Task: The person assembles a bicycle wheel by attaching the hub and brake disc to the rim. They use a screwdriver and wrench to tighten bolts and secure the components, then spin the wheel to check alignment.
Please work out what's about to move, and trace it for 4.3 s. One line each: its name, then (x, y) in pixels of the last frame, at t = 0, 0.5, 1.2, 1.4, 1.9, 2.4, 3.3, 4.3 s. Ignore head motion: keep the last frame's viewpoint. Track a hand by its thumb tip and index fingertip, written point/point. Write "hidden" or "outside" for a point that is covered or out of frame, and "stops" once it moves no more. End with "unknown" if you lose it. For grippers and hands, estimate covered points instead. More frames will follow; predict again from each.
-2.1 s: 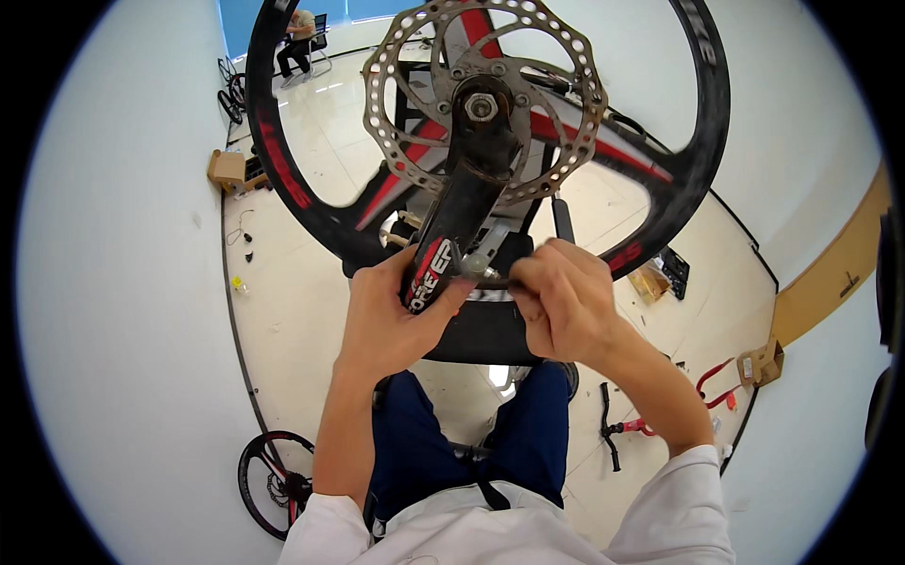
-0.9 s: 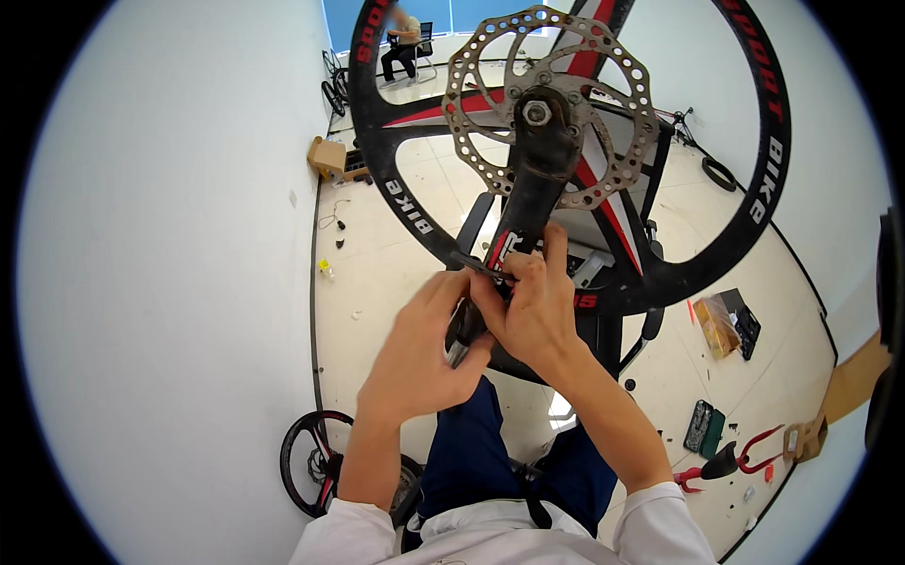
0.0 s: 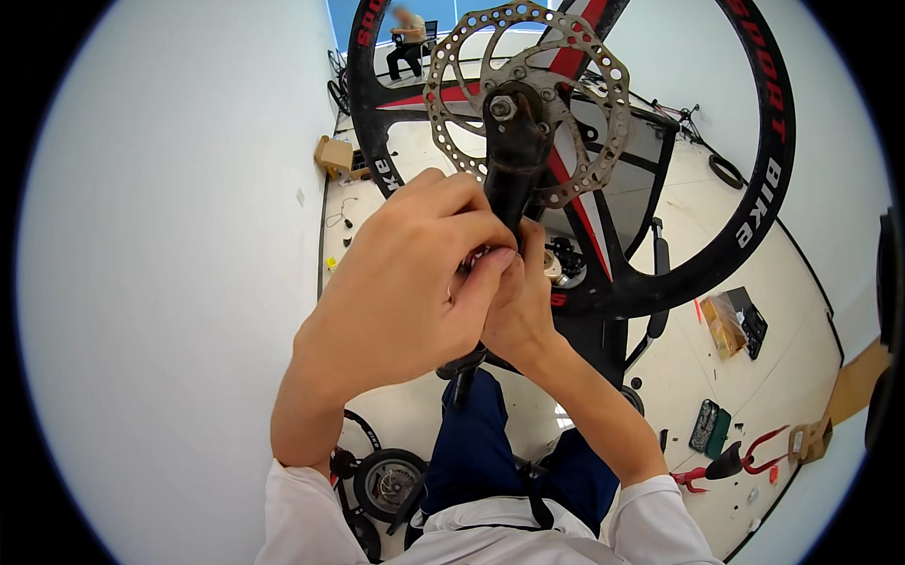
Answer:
three-spoke bicycle wheel with brake disc and fork: (515, 124) (531, 125) (562, 131) (552, 122) (499, 116) (486, 116) (501, 122) (497, 117)
small black hex key: (475, 282) (467, 292) (548, 245) (621, 310) (656, 271) (662, 274) (669, 278) (663, 147)
left hand: (483, 262)/(498, 248) (489, 212)/(498, 208) (520, 191)/(533, 222) (519, 181)/(527, 216) (497, 182)/(496, 205) (477, 190)/(486, 217) (488, 195)/(495, 217) (530, 196)/(499, 217)
right hand: (458, 273)/(475, 249) (463, 282)/(489, 278) (515, 287)/(544, 250) (584, 323)/(595, 290) (650, 335)/(634, 327) (649, 336)/(638, 335) (648, 362)/(647, 348) (671, 172)/(673, 188)

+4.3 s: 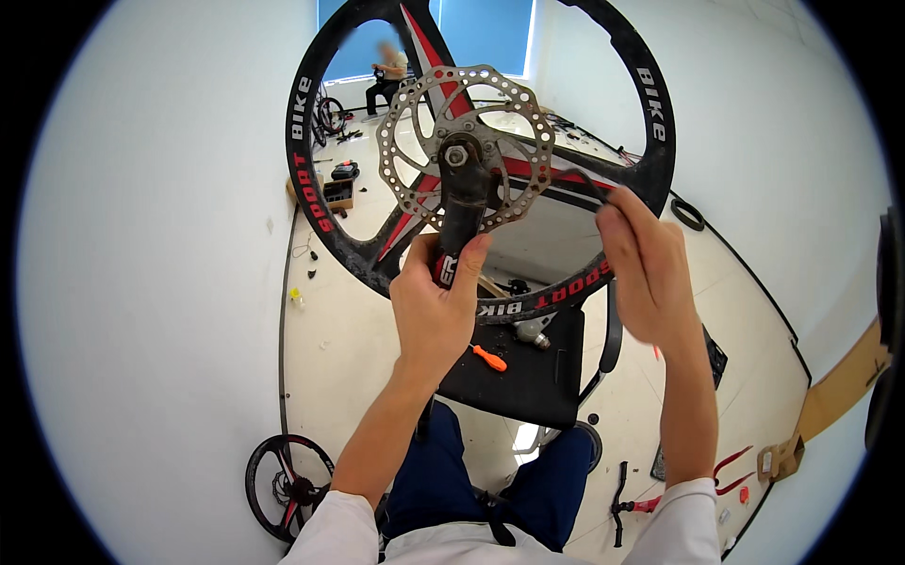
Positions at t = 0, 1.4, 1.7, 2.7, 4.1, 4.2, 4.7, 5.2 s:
three-spoke bicycle wheel with brake disc and fork: (461, 167) (501, 174) (520, 180) (444, 160) (421, 163) (421, 163) (415, 164) (412, 166)
small black hex key: (600, 195) (539, 125) (554, 111) (457, 276) (613, 286) (612, 286) (601, 284) (589, 301)
left hand: (484, 237)/(457, 255) (491, 296)/(468, 297) (503, 303)/(478, 311) (450, 268)/(434, 292) (432, 269)/(425, 297) (432, 270)/(426, 298) (433, 275)/(425, 290) (425, 272)/(419, 294)
right hand: (604, 216)/(607, 229) (571, 120)/(578, 108) (562, 110)/(572, 76) (508, 306)/(526, 312) (607, 310)/(608, 321) (604, 309)/(606, 320) (598, 306)/(599, 316) (593, 326)/(597, 335)

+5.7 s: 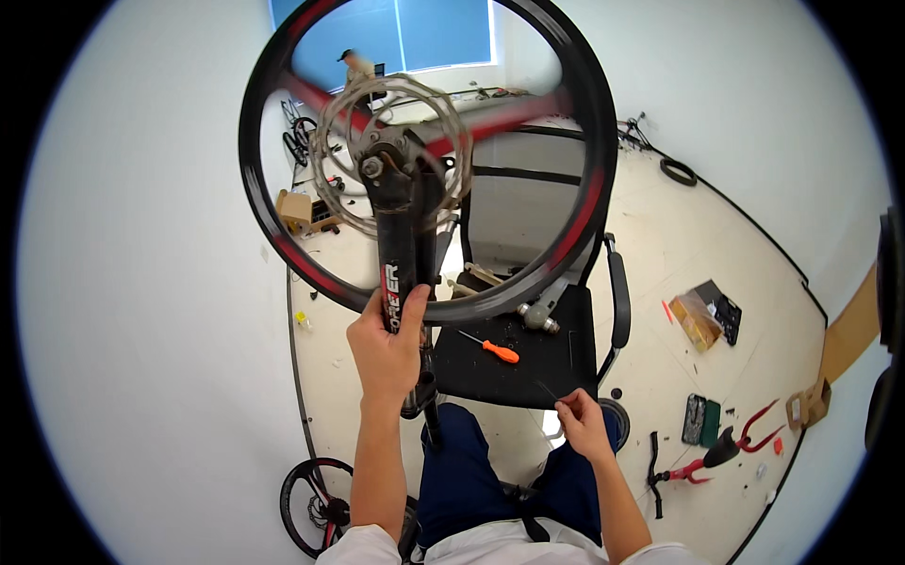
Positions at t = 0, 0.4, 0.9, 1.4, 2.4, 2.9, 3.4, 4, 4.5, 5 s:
three-spoke bicycle wheel with brake disc and fork: (386, 177) (393, 175) (402, 177) (386, 171) (392, 177) (411, 174) (398, 177) (406, 180) (415, 177) (439, 179)
small black hex key: (550, 393) (641, 350) (665, 335) (566, 370) (548, 370) stops
large black hex key: (571, 349) (571, 349) (571, 349) (571, 349) (581, 356) (616, 295) (621, 278) (604, 290) (607, 282) (610, 284)
left hand: (420, 287)/(416, 313) (425, 285)/(423, 309) (428, 286)/(423, 313) (397, 280)/(400, 303) (422, 284)/(421, 301) (438, 285)/(432, 299) (425, 287)/(424, 309) (430, 286)/(428, 307) (436, 283)/(434, 310) (451, 289)/(447, 313)
right hand: (558, 404)/(562, 406) (636, 373)/(636, 371) (654, 356)/(664, 365) (557, 382)/(563, 385) (589, 363)/(589, 376) (637, 313)/(646, 315) (642, 295)/(656, 299) (621, 306)/(638, 307) (625, 299)/(645, 302) (631, 296)/(651, 295)

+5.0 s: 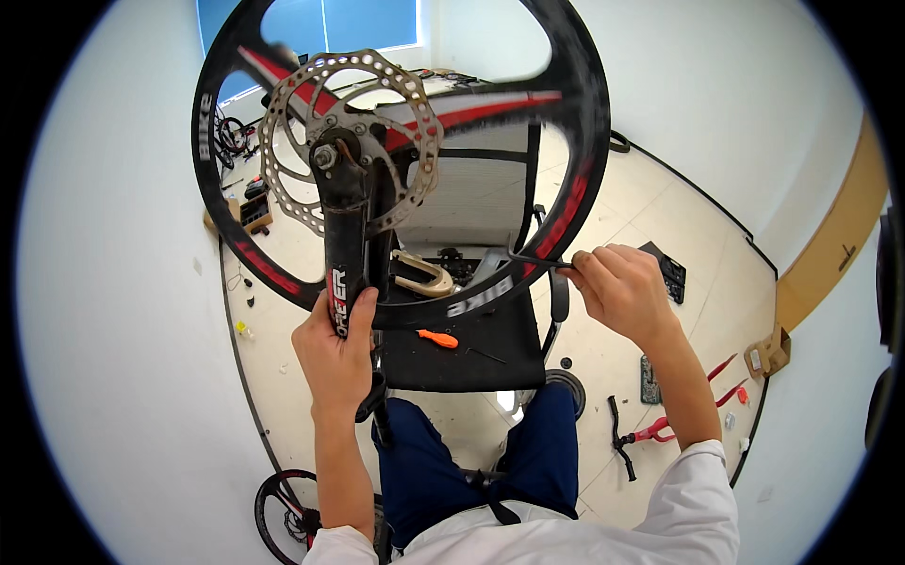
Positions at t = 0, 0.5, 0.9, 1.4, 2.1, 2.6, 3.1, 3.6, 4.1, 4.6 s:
three-spoke bicycle wheel with brake disc and fork: (339, 169) (369, 169) (407, 167) (336, 159) (342, 139) (343, 166) (354, 163) (345, 158) (353, 156) (360, 154)
small black hex key: (486, 355) (486, 355) (486, 355) (484, 358) (482, 362) (589, 281) (357, 101) (345, 113) (339, 111) (334, 104)
large black hex key: (539, 261) (594, 222) (614, 201) (556, 314) (507, 339) stops
left hand: (363, 288)/(364, 312) (387, 293)/(379, 312) (413, 291)/(398, 305) (371, 273)/(362, 300) (407, 259)/(399, 301) (399, 277)/(394, 311) (402, 276)/(396, 306) (394, 275)/(392, 300) (396, 276)/(395, 304) (397, 277)/(389, 315)
right hand: (564, 272)/(586, 269) (619, 232)/(640, 233) (641, 222)/(652, 231) (568, 326)/(563, 331) (478, 365)/(482, 358) (582, 286)/(568, 293) (398, 115)/(414, 108) (399, 122)/(409, 109) (386, 115)/(389, 101) (393, 101)/(399, 86)

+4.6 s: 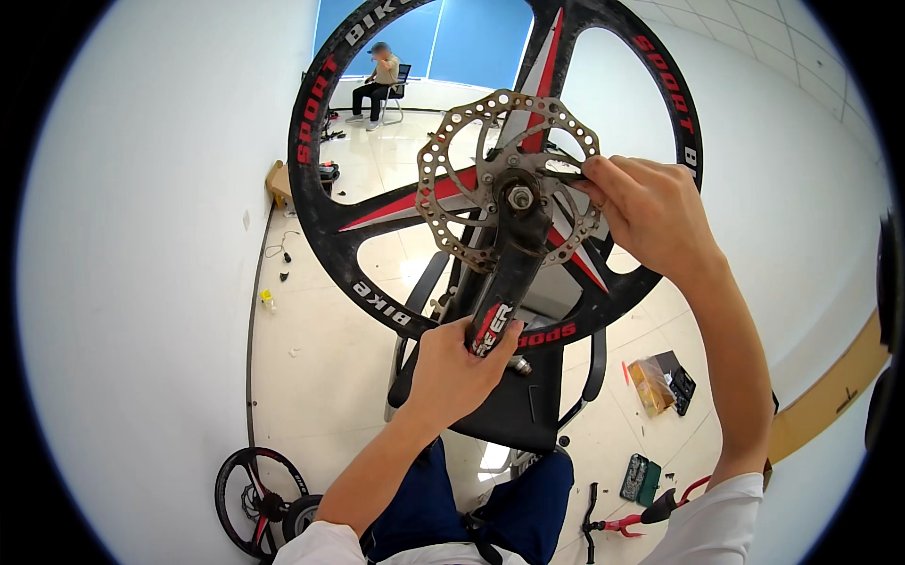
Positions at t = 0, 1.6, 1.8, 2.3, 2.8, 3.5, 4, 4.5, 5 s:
three-spoke bicycle wheel with brake disc and fork: (520, 208) (502, 204) (509, 206) (515, 207) (529, 215) (541, 216) (551, 220) (490, 207) (511, 272)
small black hex key: (564, 174) (547, 208) (562, 177) (560, 202) (597, 215) (574, 243) (609, 225) (529, 421) hidden
left hand: (518, 327)/(491, 356) (513, 326)/(489, 358) (510, 330)/(496, 351) (520, 327)/(492, 360) (520, 334)/(504, 350) (526, 333)/(505, 352) (531, 337)/(504, 355) (504, 324)/(488, 351) (484, 283)/(464, 311)
right hand: (585, 185)/(595, 176) (567, 227)/(583, 221) (584, 185)/(598, 178) (582, 222)/(597, 215) (569, 220)/(582, 197) (567, 227)/(554, 195) (575, 225)/(578, 197) (533, 420)/(539, 419) (514, 460)/(522, 449)

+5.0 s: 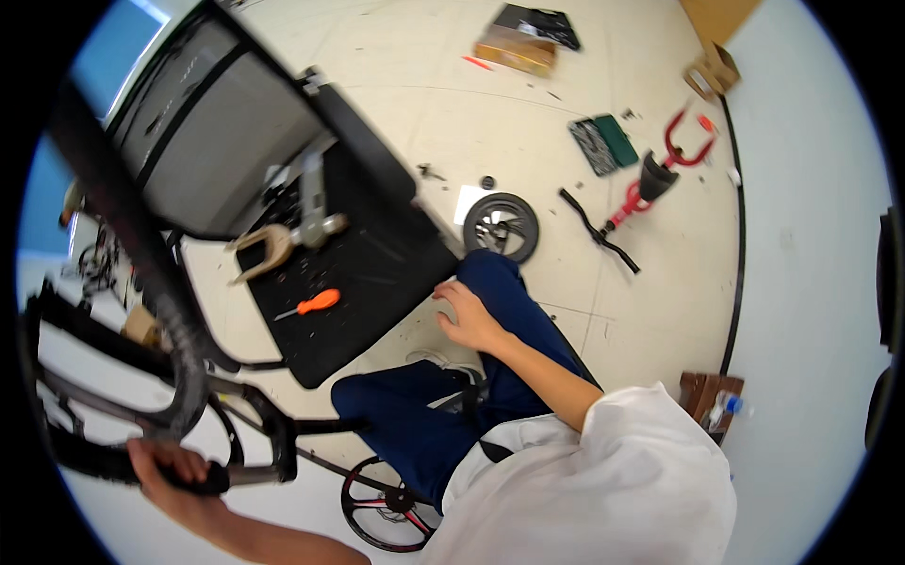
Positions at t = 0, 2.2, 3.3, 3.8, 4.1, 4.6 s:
three-spoke bicycle wheel with brake disc and fork: (127, 339) (181, 403) hidden (77, 439) (65, 423) (76, 426)
adjustable wrench: (502, 236) (515, 258) hidden hidden (40, 362) hidden
left hand: (126, 435)/(158, 450) (113, 498)/(150, 505) (186, 515)/(222, 512) (213, 519)/(228, 504) (197, 506)/(213, 488) (205, 505)/(227, 497)
right hand: (437, 315)/(432, 295) (510, 263)/(515, 268) unknown

